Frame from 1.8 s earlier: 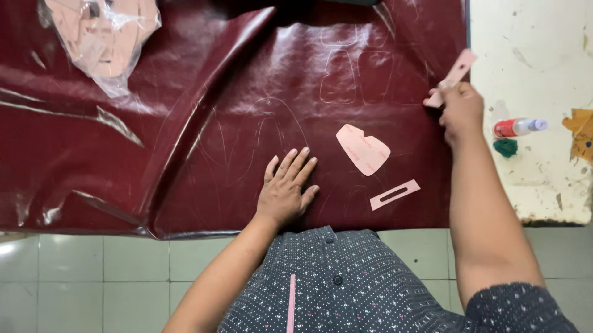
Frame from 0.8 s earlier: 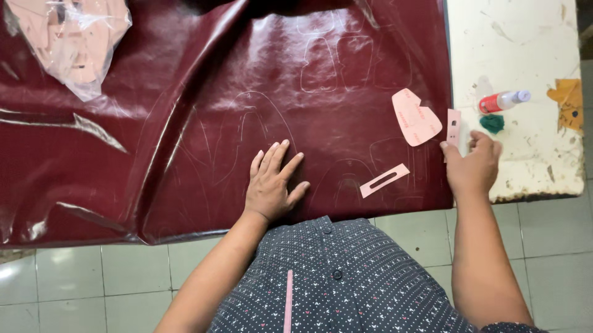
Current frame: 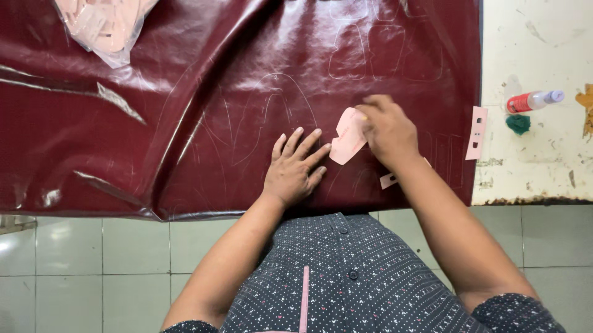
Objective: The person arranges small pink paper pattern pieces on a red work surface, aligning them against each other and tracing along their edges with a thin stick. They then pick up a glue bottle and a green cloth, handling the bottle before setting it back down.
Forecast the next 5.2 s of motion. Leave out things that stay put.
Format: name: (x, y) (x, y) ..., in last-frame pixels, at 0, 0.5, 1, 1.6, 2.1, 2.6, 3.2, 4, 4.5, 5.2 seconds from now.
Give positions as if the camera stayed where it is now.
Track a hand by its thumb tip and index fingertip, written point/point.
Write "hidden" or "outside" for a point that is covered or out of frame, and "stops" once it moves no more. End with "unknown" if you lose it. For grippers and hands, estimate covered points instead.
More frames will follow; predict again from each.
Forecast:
pink notched rounded pattern piece: (349, 135) (339, 130) stops
pink pattern strip with long slot: (393, 178) (393, 178) (393, 178) (393, 178) (393, 178) (393, 178) (393, 178) (369, 142) (381, 120) (363, 120)
left hand: (325, 170)/(329, 146) (327, 157)/(323, 126) (328, 156)/(324, 123) (329, 154)/(327, 122) (332, 157)/(326, 127) (332, 158)/(321, 117) (333, 157)/(321, 116) (332, 158)/(326, 125) stops
right hand: (361, 127)/(358, 110) (348, 134)/(347, 109) (350, 139)/(347, 120) (417, 153)/(422, 144) (438, 167)/(448, 160) (439, 168)/(448, 160) (439, 168)/(449, 160) (376, 148)/(396, 128) (371, 142)/(387, 137) (368, 145)/(368, 128)

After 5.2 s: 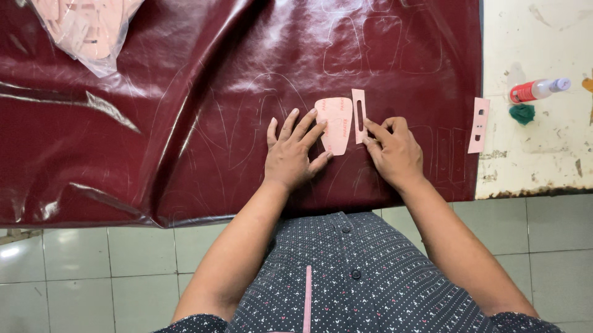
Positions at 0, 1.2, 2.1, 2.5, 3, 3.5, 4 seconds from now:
left hand: (330, 156)/(324, 122) (331, 156)/(325, 122) (330, 154)/(322, 116) (332, 151)/(325, 118) (331, 152)/(324, 119) (331, 151)/(322, 118) (330, 151)/(315, 111)
right hand: (366, 141)/(366, 123) (367, 138)/(366, 119) (367, 139)/(366, 120) (368, 138)/(367, 118) (438, 137)/(444, 123) (445, 152)/(453, 143) (445, 153)/(453, 143)

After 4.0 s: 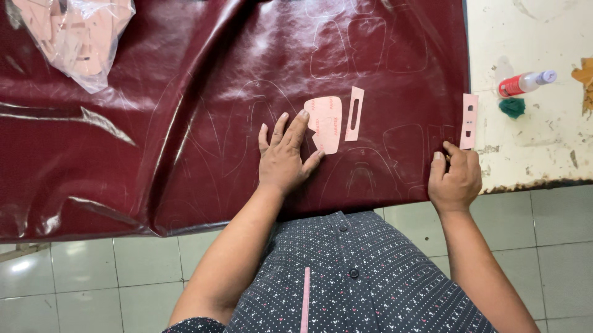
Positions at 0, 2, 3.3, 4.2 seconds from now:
pink notched rounded pattern piece: (325, 123) (325, 121) (325, 120) (311, 93)
pink pattern strip with long slot: (354, 114) (354, 114) (337, 150) (321, 151)
left hand: (322, 153)/(305, 114) (319, 150)/(308, 117) (321, 149)/(310, 117) (317, 151)/(312, 124)

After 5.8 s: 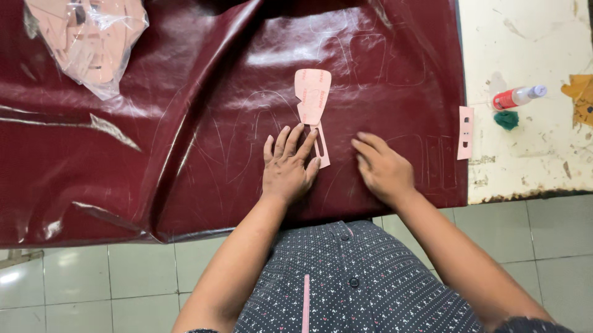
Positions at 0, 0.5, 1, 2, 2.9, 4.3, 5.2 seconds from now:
pink notched rounded pattern piece: (312, 95) (370, 100) (397, 120) (427, 160) (430, 163) (344, 131) (343, 128)
right hand: (359, 157)/(354, 141) (370, 134)/(372, 124) (388, 166)/(392, 147) (414, 190)/(426, 168) (419, 184)/(434, 165) (349, 155)/(353, 128) (349, 159)/(350, 132)

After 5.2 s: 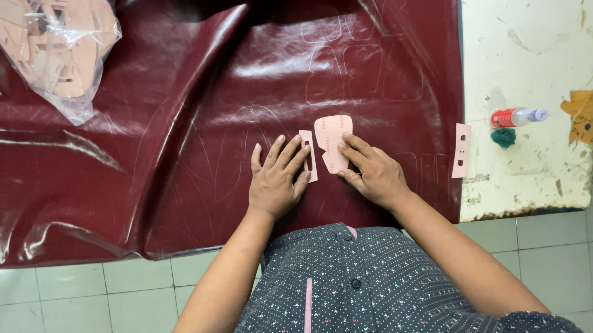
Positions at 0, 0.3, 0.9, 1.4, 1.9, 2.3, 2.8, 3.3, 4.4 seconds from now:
pink notched rounded pattern piece: (334, 142) (337, 138) (352, 124) (362, 120) (362, 120) (362, 120) (362, 120) (362, 120) (368, 169)
right hand: (340, 173)/(342, 146) (342, 169)/(346, 142) (344, 165)/(347, 148) (326, 184)/(321, 164) (327, 182)/(321, 164) (328, 183)/(320, 164) (328, 184)/(320, 164) (329, 184)/(321, 165) (372, 198)/(376, 186)

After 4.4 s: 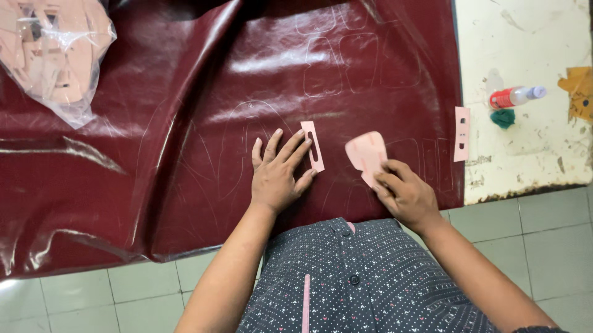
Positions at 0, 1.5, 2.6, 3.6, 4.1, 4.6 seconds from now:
pink notched rounded pattern piece: (369, 158) (439, 183) (503, 159) stops
pink pattern strip with long slot: (312, 146) (297, 143) (298, 162) (304, 151) stops
pink pattern strip with two holes: (461, 134) (461, 134) (390, 140) (343, 155) stops
left hand: (314, 172)/(308, 140) (298, 167)/(293, 135) (310, 179)/(291, 159) (312, 172)/(299, 146) (314, 174)/(298, 143) (309, 174)/(298, 144)
right hand: (375, 187)/(378, 175) (439, 201)/(456, 172) (410, 146)/(407, 137) (367, 154)/(362, 142) (366, 152)/(363, 141) (367, 155)/(365, 136)

